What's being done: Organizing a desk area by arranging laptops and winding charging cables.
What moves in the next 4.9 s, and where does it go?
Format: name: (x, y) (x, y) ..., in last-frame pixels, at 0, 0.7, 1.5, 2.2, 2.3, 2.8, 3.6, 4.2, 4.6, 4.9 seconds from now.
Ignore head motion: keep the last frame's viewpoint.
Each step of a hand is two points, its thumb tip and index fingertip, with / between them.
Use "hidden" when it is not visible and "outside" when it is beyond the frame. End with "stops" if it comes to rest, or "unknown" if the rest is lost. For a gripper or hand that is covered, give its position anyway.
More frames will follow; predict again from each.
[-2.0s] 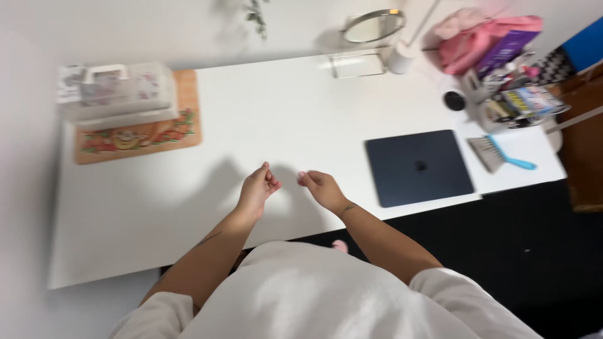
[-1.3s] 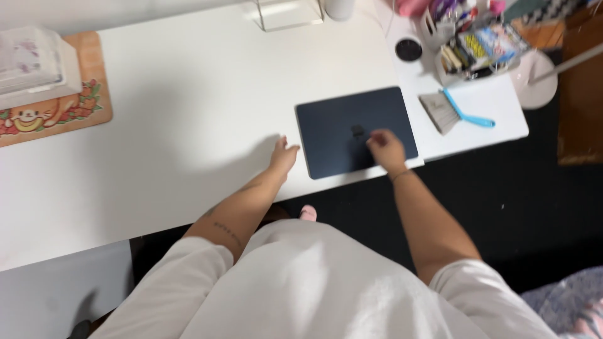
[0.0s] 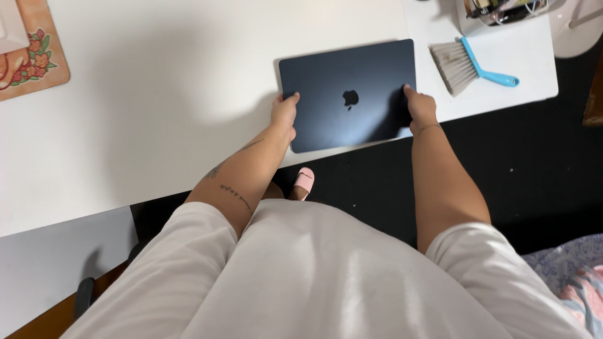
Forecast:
dark blue laptop: (350, 97) (257, 110) (205, 104) (188, 111) (187, 111) (188, 112) (249, 329) stops
left hand: (298, 94)/(286, 94) (202, 110)/(198, 110) (161, 105)/(160, 104) (144, 114)/(142, 112) (142, 114)/(141, 111) (147, 116)/(142, 114) (153, 126)/(138, 126) (204, 237)/(181, 230) (216, 329)/(215, 309) outside
right hand: (405, 86)/(415, 94) (317, 99)/(325, 99) (267, 99)/(280, 96) (252, 108)/(264, 107) (252, 108)/(265, 107) (251, 110)/(262, 107) (222, 114)/(233, 95) (186, 231)/(187, 236) (167, 337)/(168, 338) outside

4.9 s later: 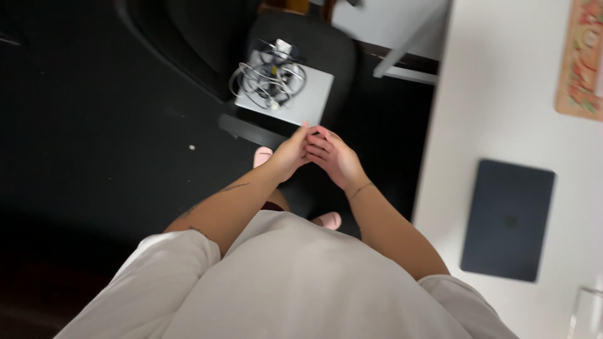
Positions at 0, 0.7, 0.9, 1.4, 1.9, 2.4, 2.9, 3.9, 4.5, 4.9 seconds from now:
dark charging cable with white adapter: (282, 50) (282, 50) (282, 50) (282, 48) (273, 41) (263, 26) outside (237, 114) (556, 291) outside
left hand: (304, 125)/(322, 131) (272, 91)/(262, 93) (275, 82)/(267, 89) (274, 73)/(277, 78) (277, 62)/(280, 61) (269, 26)/(277, 31) outside/(267, 1) (262, 81)/(270, 92) (547, 195)/(528, 204) outside
right hand: (329, 133)/(316, 127) (302, 114)/(300, 116) (303, 117)/(301, 118) (298, 111)/(296, 112) (298, 115)/(296, 113) (294, 115)/(293, 113) (290, 114)/(291, 109) (303, 113)/(294, 125) (537, 238)/(506, 225) outside/(596, 293)

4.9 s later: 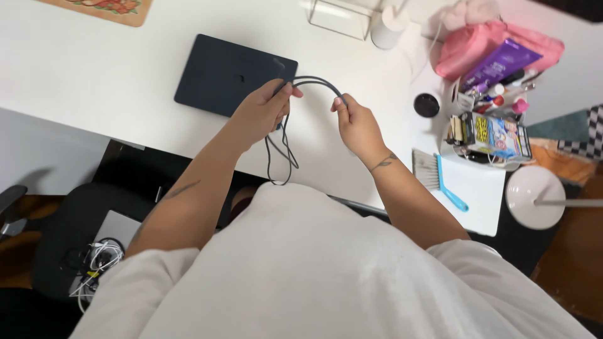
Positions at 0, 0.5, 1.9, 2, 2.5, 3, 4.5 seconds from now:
dark charging cable with white adapter: (292, 113) (313, 89) (320, 91) (321, 94) (321, 100) (317, 104) (330, 98)
left hand: (289, 85)/(301, 99) (316, 69)/(317, 75) (304, 57)/(312, 58) (305, 62)/(312, 64) (305, 93)/(308, 96) (307, 109)/(298, 112) (335, 79)/(338, 88)
right hand: (336, 99)/(333, 112) (364, 93)/(366, 104) (360, 96)/(358, 89) (362, 101)/(362, 97) (366, 118)/(364, 116) (359, 127)/(358, 118) (390, 76)/(386, 71)

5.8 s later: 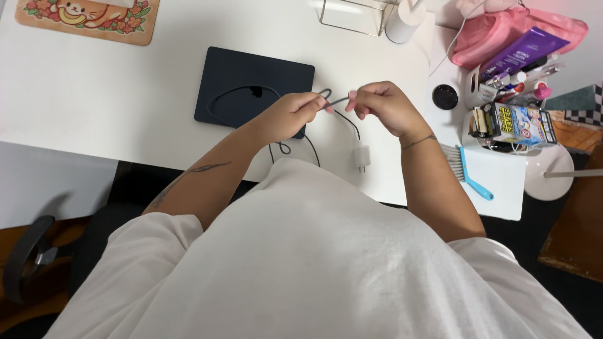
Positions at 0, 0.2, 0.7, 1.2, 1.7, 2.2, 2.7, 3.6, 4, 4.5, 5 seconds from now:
dark charging cable with white adapter: (316, 111) (305, 111) (269, 106) (302, 114) (301, 111) (302, 109) (286, 109) (296, 111) (299, 105) (282, 85) (268, 111)
left hand: (322, 102)/(328, 115) (301, 75)/(305, 89) (199, 26)/(205, 37) (279, 97)/(287, 112) (298, 108)/(311, 112) (304, 82)/(297, 81) (226, 9)/(231, 23) (283, 69)/(300, 53) (295, 76)/(309, 83) (264, 39)/(276, 43) (245, 75)/(257, 75)
right hand: (352, 93)/(348, 104) (325, 116)/(326, 85) (317, 121)/(315, 124) (337, 63)/(332, 70) (311, 73)/(295, 76) (299, 87)/(286, 96) (298, 127)/(294, 134) (339, 100)/(332, 91) (346, 82)/(342, 60) (302, 118)/(305, 96) (331, 122)/(334, 125)

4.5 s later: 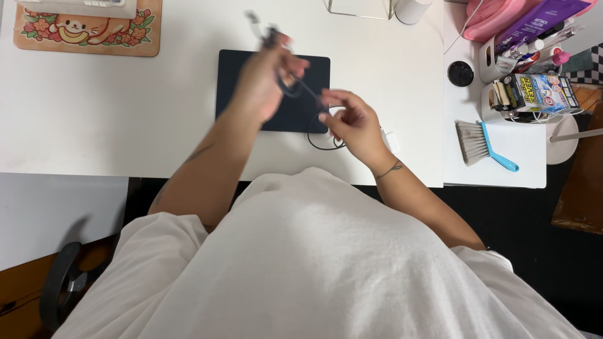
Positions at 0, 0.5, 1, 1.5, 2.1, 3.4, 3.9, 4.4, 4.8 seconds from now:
dark charging cable with white adapter: (299, 85) (283, 112) (304, 102) (288, 77) (328, 103) (338, 80) (313, 69) (282, 60) (341, 105)
left hand: (276, 38)/(288, 41) (262, 78)/(274, 76) (313, 67)/(320, 65) (251, 8)/(282, 22) (332, 85)/(336, 84) (339, 56)/(348, 75) (301, 6)/(314, 14) (257, 5)/(273, 13) (350, 87)/(360, 93)
right hand: (323, 117)/(324, 94) (346, 116)/(348, 119) (308, 119)/(302, 104) (333, 139)/(330, 139) (343, 73)/(345, 78) (374, 66)/(375, 51) (347, 121)/(344, 118) (383, 116)/(390, 121) (390, 80)/(388, 83)

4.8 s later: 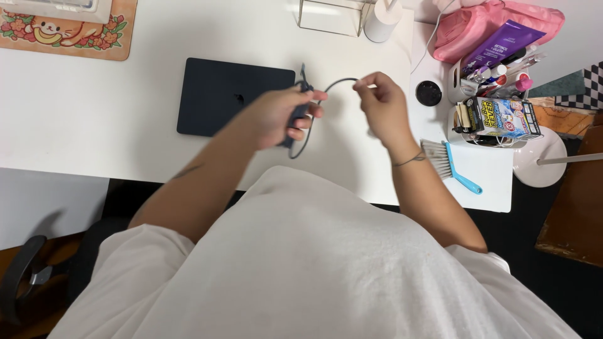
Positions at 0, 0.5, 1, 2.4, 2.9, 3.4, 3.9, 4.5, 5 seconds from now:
dark charging cable with white adapter: (306, 111) (304, 76) (319, 92) (291, 103) (291, 117) (286, 105) (303, 106) (304, 112) (302, 113)
left hand: (310, 93)/(323, 100) (312, 62)/(322, 73) (296, 49)/(306, 71) (249, 68)/(249, 91) (288, 86)/(288, 101) (278, 68)/(273, 81) (284, 73)/(287, 88) (297, 85)/(288, 96) (290, 79)/(293, 105)
right hand: (358, 88)/(355, 91) (312, 117)/(318, 104) (309, 156)/(307, 147) (334, 110)/(371, 73) (318, 139)/(303, 98) (307, 133)/(323, 92) (332, 115)/(375, 77) (303, 121)/(331, 99) (297, 129)/(325, 90)

